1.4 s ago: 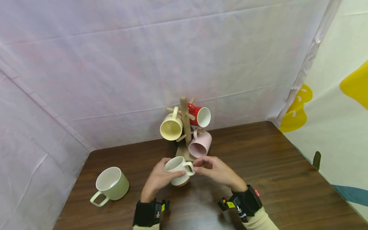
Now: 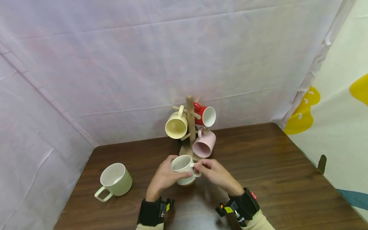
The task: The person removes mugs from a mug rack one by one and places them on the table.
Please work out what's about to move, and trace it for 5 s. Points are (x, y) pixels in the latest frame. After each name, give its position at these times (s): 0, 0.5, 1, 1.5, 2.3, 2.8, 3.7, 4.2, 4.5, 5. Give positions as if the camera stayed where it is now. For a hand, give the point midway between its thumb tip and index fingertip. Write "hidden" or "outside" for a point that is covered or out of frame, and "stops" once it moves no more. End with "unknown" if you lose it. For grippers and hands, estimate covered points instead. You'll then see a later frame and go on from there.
white ribbed mug: (184, 169) (182, 170) (181, 170) (180, 170) (179, 169) (179, 168) (177, 168) (175, 166) (173, 166) (169, 169)
left hand: (184, 164) (183, 165) (181, 165) (180, 165) (179, 164) (174, 164) (166, 162) (161, 162) (159, 161) (159, 160)
right hand: (193, 168) (192, 170) (191, 171) (190, 171) (189, 172) (190, 171) (187, 171) (184, 169) (181, 170) (175, 174)

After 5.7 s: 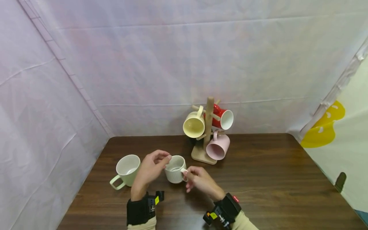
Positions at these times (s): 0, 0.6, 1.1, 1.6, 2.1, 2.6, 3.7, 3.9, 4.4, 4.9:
white ribbed mug: (176, 169) (170, 171) (167, 173) (165, 175) (164, 177) (165, 177) stops
right hand: (182, 175) (175, 178) (171, 179) (170, 181) (169, 184) (170, 185) (170, 188) (170, 188) (172, 186) (175, 182)

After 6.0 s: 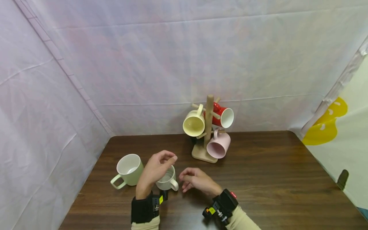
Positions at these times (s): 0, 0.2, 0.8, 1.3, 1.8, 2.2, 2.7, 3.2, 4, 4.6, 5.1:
left hand: (175, 157) (175, 157) (176, 157) (177, 157) (177, 158) (178, 158) (180, 158) (185, 158) (204, 153) (208, 147) (214, 144)
right hand: (178, 177) (180, 176) (195, 166) (208, 161) (218, 157) (221, 155) (222, 154) (224, 154) (229, 152) (230, 155) (231, 159)

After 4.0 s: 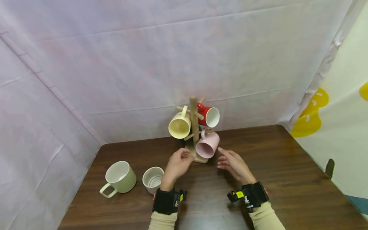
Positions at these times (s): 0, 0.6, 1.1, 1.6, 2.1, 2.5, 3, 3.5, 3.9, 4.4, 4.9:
left hand: (192, 154) (196, 147) (202, 144) (205, 142) (204, 142) (204, 142) (203, 141) (205, 141) (207, 142) (208, 144) (208, 146)
right hand: (218, 151) (218, 154) (219, 158) (220, 157) (219, 156) stops

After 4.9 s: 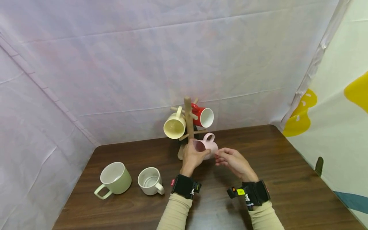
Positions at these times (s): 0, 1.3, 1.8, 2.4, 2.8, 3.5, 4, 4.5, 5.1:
pink mug: (206, 148) (201, 160) (199, 163) (198, 166) (196, 167) (195, 167) (193, 166) (190, 166) (189, 163)
left hand: (202, 145) (198, 155) (197, 158) (196, 161) (195, 162) (194, 161) (193, 160) (189, 158) (177, 158)
right hand: (214, 153) (213, 148) (209, 151) (203, 156) (202, 162) (202, 162) (201, 160) stops

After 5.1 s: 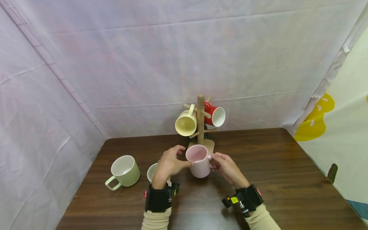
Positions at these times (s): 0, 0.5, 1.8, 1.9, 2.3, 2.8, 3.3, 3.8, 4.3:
pink mug: (198, 161) (195, 162) (188, 168) (188, 168) (187, 169) (186, 171) (185, 172) stops
left hand: (188, 155) (179, 149) (170, 147) (170, 147) stops
right hand: (210, 157) (206, 158) (200, 164) (199, 164) (199, 166) (199, 167) (200, 169) stops

